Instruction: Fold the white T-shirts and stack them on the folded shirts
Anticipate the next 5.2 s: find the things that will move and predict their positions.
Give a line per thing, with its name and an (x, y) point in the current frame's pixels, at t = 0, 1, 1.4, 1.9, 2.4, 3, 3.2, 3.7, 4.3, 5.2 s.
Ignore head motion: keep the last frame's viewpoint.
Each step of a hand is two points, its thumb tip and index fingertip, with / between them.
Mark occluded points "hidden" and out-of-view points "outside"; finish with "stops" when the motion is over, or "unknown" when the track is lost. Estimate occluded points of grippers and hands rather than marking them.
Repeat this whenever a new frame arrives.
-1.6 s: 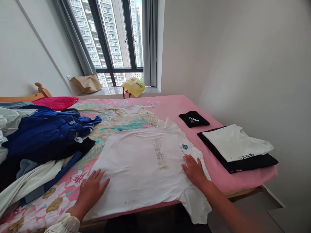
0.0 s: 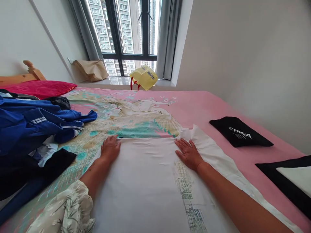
left hand: (120, 142)/(120, 137) (137, 151)/(141, 145) unknown
right hand: (177, 151)/(175, 142) (177, 151)/(175, 142) (178, 151)/(175, 142) (172, 150)/(171, 140) (207, 152)/(205, 143) (221, 163)/(217, 151) (235, 181)/(231, 167) (254, 201)/(249, 182) (250, 195)/(250, 177) (248, 208)/(246, 189)

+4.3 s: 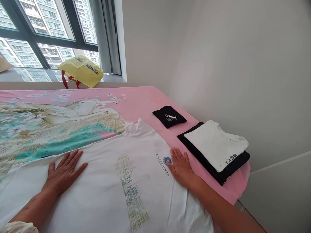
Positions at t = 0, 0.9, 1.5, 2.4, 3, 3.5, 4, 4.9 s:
white T-shirt with blue logo and green print: (108, 193) (108, 193) (108, 193) (108, 193) (108, 193) (108, 193) (99, 202) (98, 199)
right hand: (167, 163)/(169, 150) (168, 171)/(168, 159) (169, 174)/(169, 161) (147, 231)/(147, 199) outside/(193, 203) outside (222, 232)/(213, 212) (208, 201)/(209, 207)

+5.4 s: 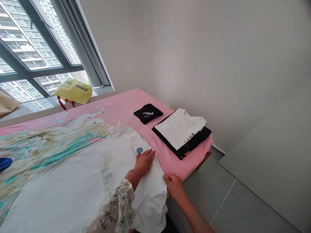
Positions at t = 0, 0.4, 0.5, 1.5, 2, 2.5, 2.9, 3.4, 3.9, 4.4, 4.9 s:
white T-shirt with blue logo and green print: (90, 186) (91, 180) (91, 179) (90, 192) stops
left hand: (152, 157)/(155, 151) (151, 154)/(157, 153) (153, 153)/(157, 153) (126, 175)/(133, 166) (130, 176)/(129, 164) (131, 178)/(129, 164) (130, 179)/(128, 164) (130, 179)/(128, 164) (123, 188)/(123, 173) outside (86, 209)/(94, 190)

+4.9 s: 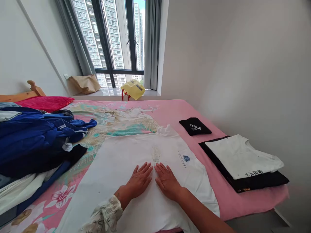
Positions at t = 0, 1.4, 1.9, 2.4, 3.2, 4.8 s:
left hand: (150, 178)/(153, 167) (100, 206)/(99, 190) unknown
right hand: (158, 177)/(156, 167) (185, 189)/(186, 175) (224, 229)/(222, 211) outside/(212, 231) outside (230, 222)/(225, 216)

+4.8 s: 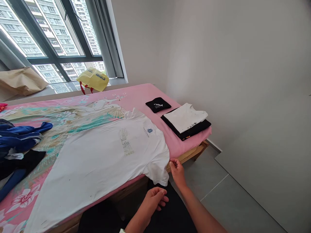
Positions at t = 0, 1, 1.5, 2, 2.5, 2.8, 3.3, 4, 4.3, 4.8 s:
white T-shirt with blue logo and green print: (111, 152) (114, 144) (114, 141) (115, 141) (115, 141) (116, 143) (115, 144) (113, 148) stops
left hand: (166, 188)/(166, 194) (160, 133)/(165, 131) (161, 128)/(164, 132) (161, 127)/(164, 132) (163, 129)/(164, 129) (165, 145)/(168, 142) (166, 145)/(166, 135) (166, 144)/(165, 135) (164, 144)/(166, 136) (163, 156)/(163, 148)
right hand: (171, 161)/(170, 159) (168, 150)/(168, 151) (169, 149)/(169, 152) (168, 147)/(167, 151) (168, 148)/(170, 155) (167, 149)/(168, 156) (168, 148)/(168, 156) (168, 149)/(169, 158) stops

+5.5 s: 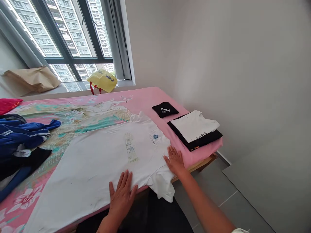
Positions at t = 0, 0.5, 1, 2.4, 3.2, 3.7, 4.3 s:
left hand: (134, 186)/(132, 173) outside/(71, 215) outside/(144, 218) (157, 189)/(161, 187) (153, 185)/(155, 182) (151, 184)/(152, 179) (153, 195)/(150, 189)
right hand: (166, 156)/(169, 148) (176, 194)/(176, 186) (175, 200)/(177, 187) (171, 191)/(175, 180) (174, 184)/(176, 175) (179, 179)/(175, 167) unknown

